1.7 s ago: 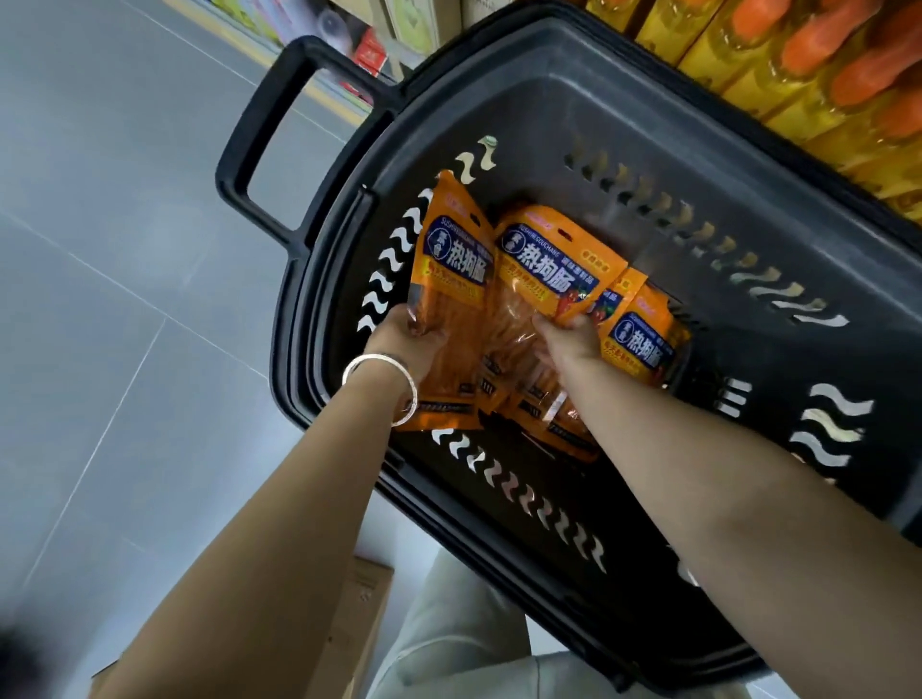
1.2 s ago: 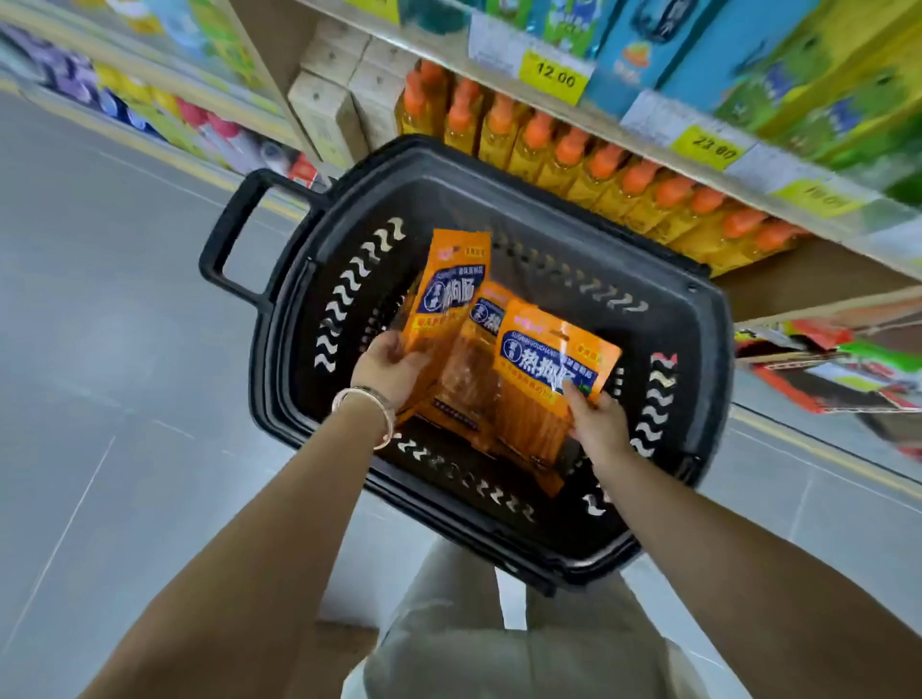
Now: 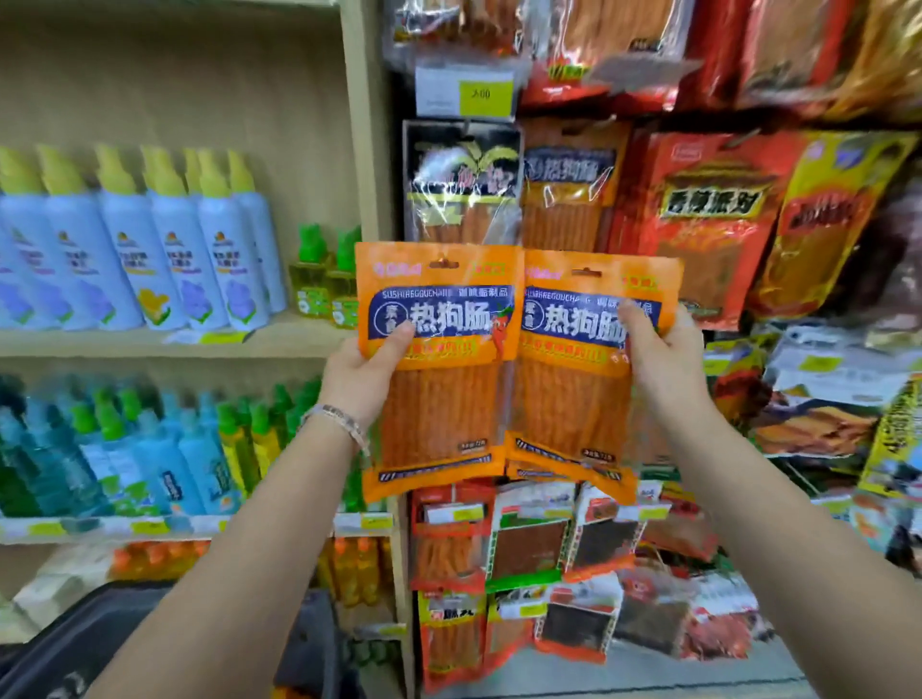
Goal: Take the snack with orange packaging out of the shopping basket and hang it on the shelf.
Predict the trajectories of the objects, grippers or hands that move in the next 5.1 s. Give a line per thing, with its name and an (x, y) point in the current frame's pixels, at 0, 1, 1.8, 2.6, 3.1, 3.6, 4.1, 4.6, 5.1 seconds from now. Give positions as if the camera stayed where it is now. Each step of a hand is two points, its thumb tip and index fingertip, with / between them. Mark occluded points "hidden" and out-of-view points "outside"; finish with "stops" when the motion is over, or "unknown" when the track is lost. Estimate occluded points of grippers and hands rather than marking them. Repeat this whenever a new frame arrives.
orange snack packet: (436, 368) (506, 242) (614, 238) (617, 212) (612, 207) (598, 213) (568, 208) (550, 197) (550, 250)
orange snack packet: (583, 368) (607, 229) (599, 125) hidden hidden hidden hidden hidden hidden
left hand: (415, 320)/(411, 331) (489, 195)/(488, 210) (566, 165)/(543, 112) (590, 148)/(577, 69) (585, 153)/(577, 68) (577, 217)/(577, 151) (556, 277)/(539, 219) (551, 273)/(534, 237) (501, 489)/(508, 477)
right hand: (622, 299)/(616, 302) (639, 148)/(641, 168) (653, 155)/(666, 166) (646, 126)/(662, 139) (652, 132)/(669, 147) (635, 173)/(670, 143) (587, 236)/(586, 197) (577, 234)/(573, 203) (588, 455)/(583, 443)

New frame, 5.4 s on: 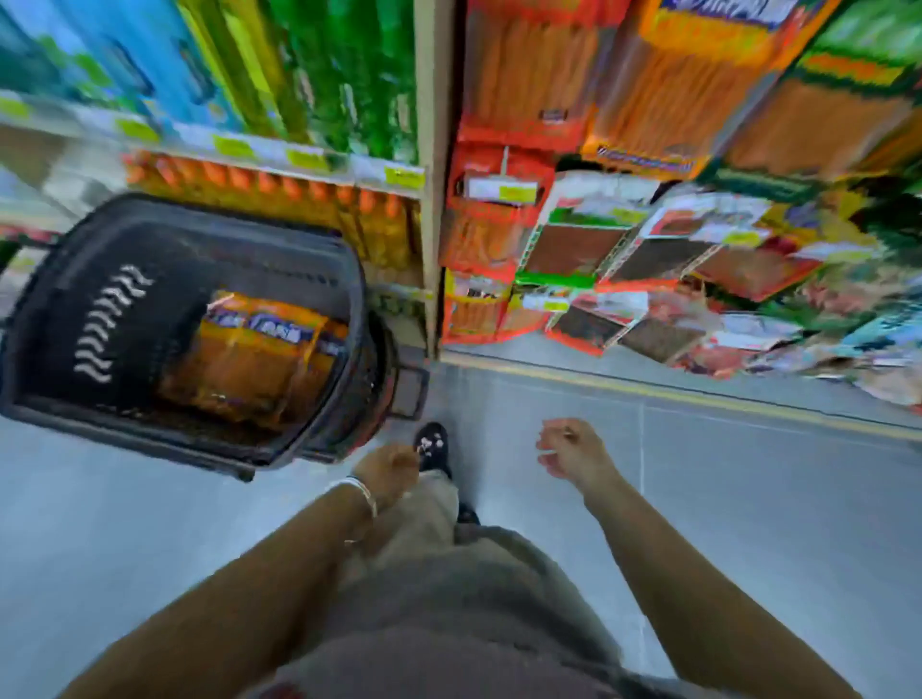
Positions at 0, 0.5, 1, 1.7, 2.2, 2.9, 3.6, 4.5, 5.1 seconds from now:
orange snack packet: (252, 356) (252, 356) (252, 356) (242, 342) (212, 335) (205, 351) (174, 304) (584, 40) outside
orange snack packet: hidden hidden hidden hidden hidden (285, 352) (281, 296) outside outside
left hand: (415, 474)/(421, 473) (296, 505)/(303, 501) (172, 362)/(185, 360) (187, 358)/(198, 357) (189, 338)/(192, 350) (195, 351)/(196, 355) (156, 283)/(167, 295) outside unknown
right hand: (547, 436)/(544, 434) (420, 451)/(421, 459) (274, 355)/(271, 359) (277, 348)/(290, 359) (241, 338)/(244, 342) (281, 363)/(335, 367) (292, 320)/(300, 325) outside unknown

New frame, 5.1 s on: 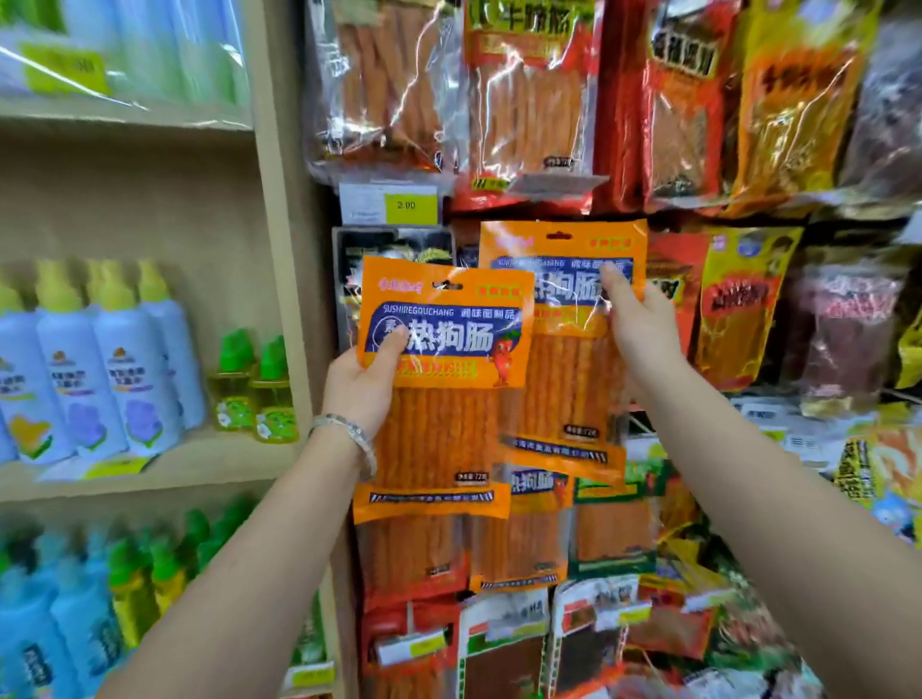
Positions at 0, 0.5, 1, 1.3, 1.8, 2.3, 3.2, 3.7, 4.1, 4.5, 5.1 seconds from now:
orange snack packet: (439, 386) (461, 339) (486, 335) (519, 331) (566, 301) (563, 299) (521, 282) (499, 279) (500, 348) stops
orange snack packet: (565, 349) (545, 318) (550, 318) (522, 232) hidden hidden hidden hidden hidden hidden hidden
left hand: (399, 325)/(408, 354) (413, 292)/(420, 312) (427, 289)/(429, 309) (457, 290)/(460, 317) (517, 248)/(501, 175) (517, 250)/(506, 177) (506, 358)/(480, 308) (505, 354)/(497, 334) (469, 611)/(481, 600) outside outside
right hand: (605, 260)/(620, 278) (566, 245)/(557, 260) (553, 262)/(565, 264) (569, 249)/(556, 273) (581, 216)/(581, 237) (575, 216)/(583, 237) (529, 320)/(523, 283) (526, 333)/(522, 310) (569, 562)/(561, 554) outside outside

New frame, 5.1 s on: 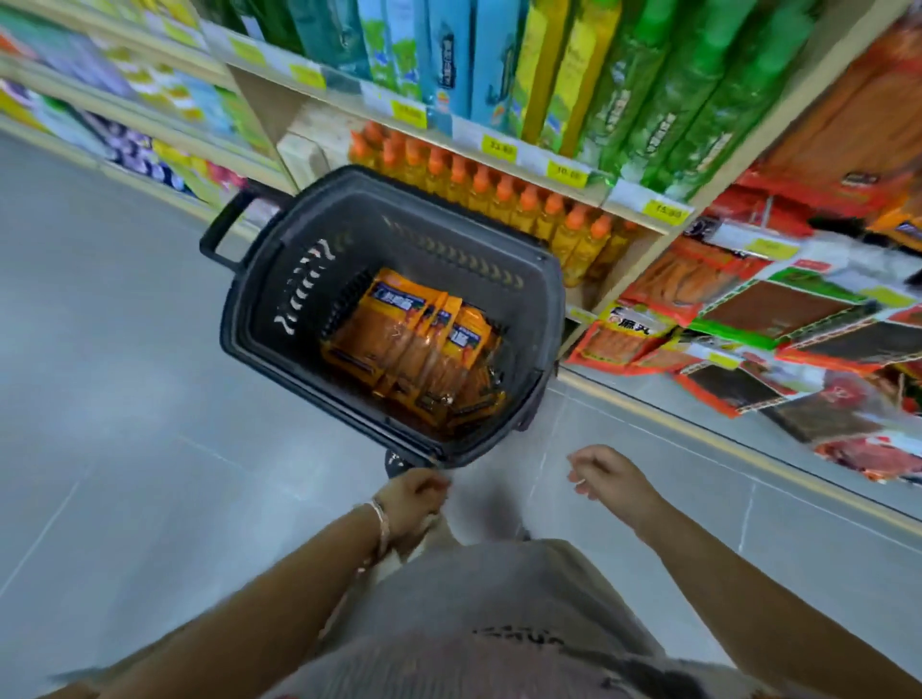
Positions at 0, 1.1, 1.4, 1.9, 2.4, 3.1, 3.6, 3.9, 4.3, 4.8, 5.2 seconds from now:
orange snack packet: (377, 324) (382, 318) (395, 330) (339, 331) (353, 322) (480, 292) outside outside outside outside hidden
orange snack packet: hidden hidden hidden (395, 315) (426, 327) (656, 315) outside outside hidden hidden hidden
left hand: (440, 489)/(449, 487) (350, 324)/(355, 325) (352, 318)/(348, 323) (336, 320)/(327, 324) (349, 323)/(345, 324) (471, 282)/(469, 282) outside unknown
right hand: (577, 459)/(572, 467) (399, 335)/(405, 338) (414, 331)/(421, 324) (418, 325)/(421, 332) (433, 355)/(450, 342) (681, 331)/(676, 318) outside unknown

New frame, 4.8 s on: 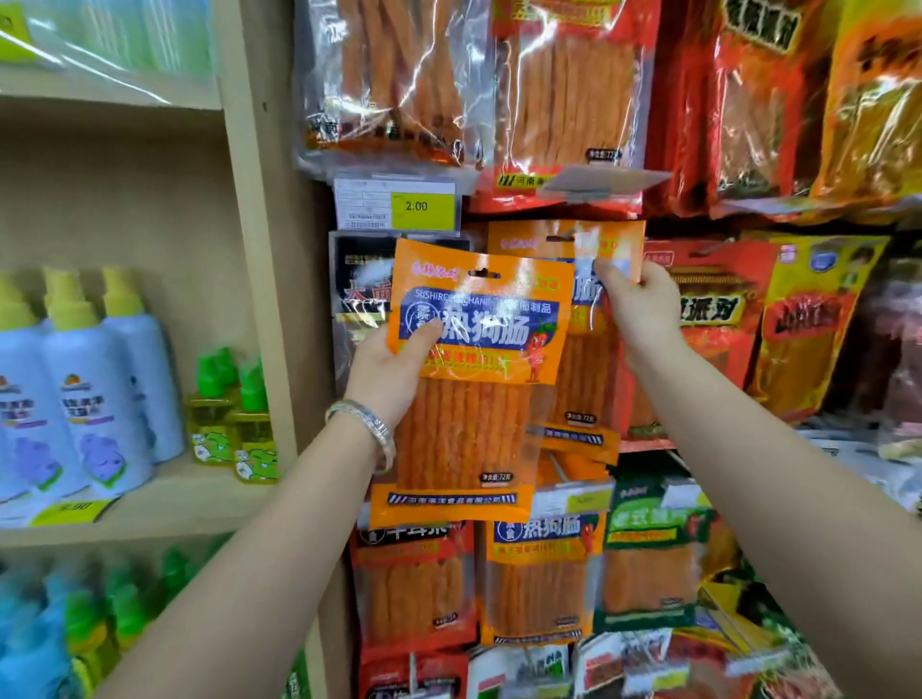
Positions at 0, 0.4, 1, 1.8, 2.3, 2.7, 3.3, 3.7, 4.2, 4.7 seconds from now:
orange snack packet: (468, 382) (513, 368) (588, 341) (538, 329) (519, 319) (516, 314) hidden hidden hidden hidden
orange snack packet: (581, 342) (567, 228) hidden hidden hidden hidden hidden hidden hidden hidden
left hand: (436, 316)/(439, 329) (494, 304)/(497, 312) (560, 271)/(534, 183) (545, 349)/(536, 274) (524, 369)/(505, 308) (531, 385)/(520, 351) outside unknown
right hand: (599, 259)/(596, 278) (613, 285)/(618, 281) (651, 223)/(663, 240) (604, 304)/(618, 271) (558, 333)/(543, 289) (552, 350)/(541, 326) outside unknown

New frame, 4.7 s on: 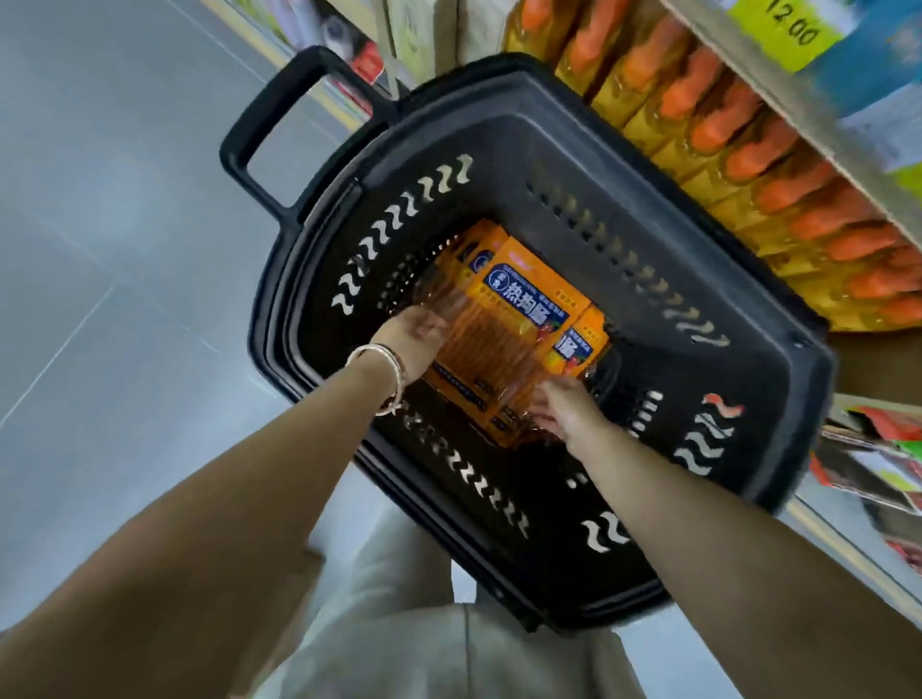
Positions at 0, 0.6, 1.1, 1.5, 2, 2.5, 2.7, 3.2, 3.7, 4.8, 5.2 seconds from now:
orange snack packet: (504, 334) (505, 332) (498, 351) (460, 355) (463, 341) (550, 363) (722, 470) outside hidden hidden hidden
orange snack packet: hidden hidden hidden (537, 347) (557, 374) (726, 453) outside hidden hidden hidden hidden
left hand: (441, 327)/(446, 327) (452, 338)/(440, 325) (463, 349)/(447, 347) (445, 371)/(429, 350) (450, 360)/(447, 334) (537, 337)/(525, 313) (704, 470)/(711, 507) unknown
right hand: (539, 383)/(536, 385) (539, 338)/(540, 341) (550, 336)/(542, 336) (538, 358)/(545, 369) (545, 379)/(562, 381) (723, 468)/(692, 453) outside unknown

